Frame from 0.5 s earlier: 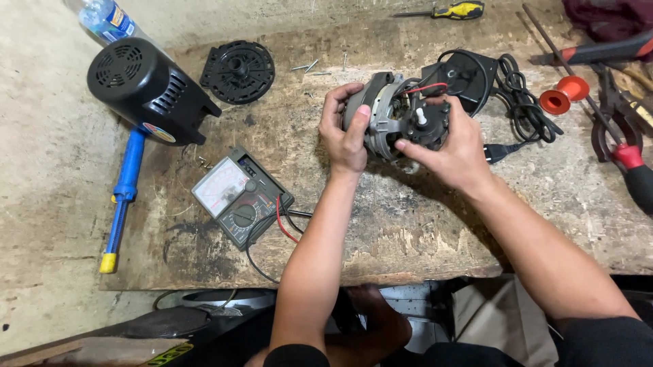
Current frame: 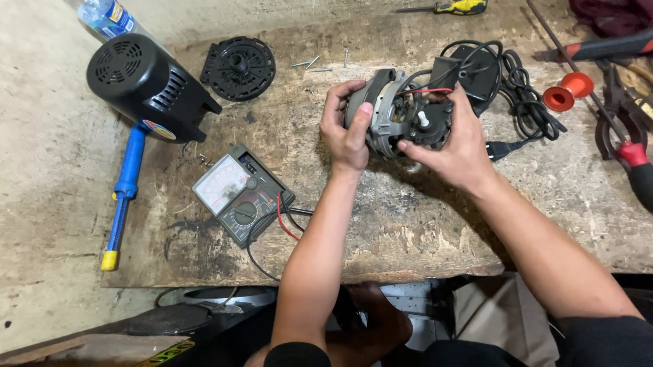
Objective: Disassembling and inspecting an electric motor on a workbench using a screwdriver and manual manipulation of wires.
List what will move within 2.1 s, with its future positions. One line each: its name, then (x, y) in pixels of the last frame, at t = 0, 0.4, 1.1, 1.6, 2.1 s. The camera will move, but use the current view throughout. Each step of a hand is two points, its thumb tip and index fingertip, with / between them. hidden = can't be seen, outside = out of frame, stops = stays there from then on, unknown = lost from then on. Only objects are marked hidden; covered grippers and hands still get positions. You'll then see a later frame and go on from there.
left hand: (368, 105)/(360, 83) (367, 105)/(360, 84) (390, 109)/(368, 76) (375, 113)/(365, 78) (385, 116)/(371, 97)

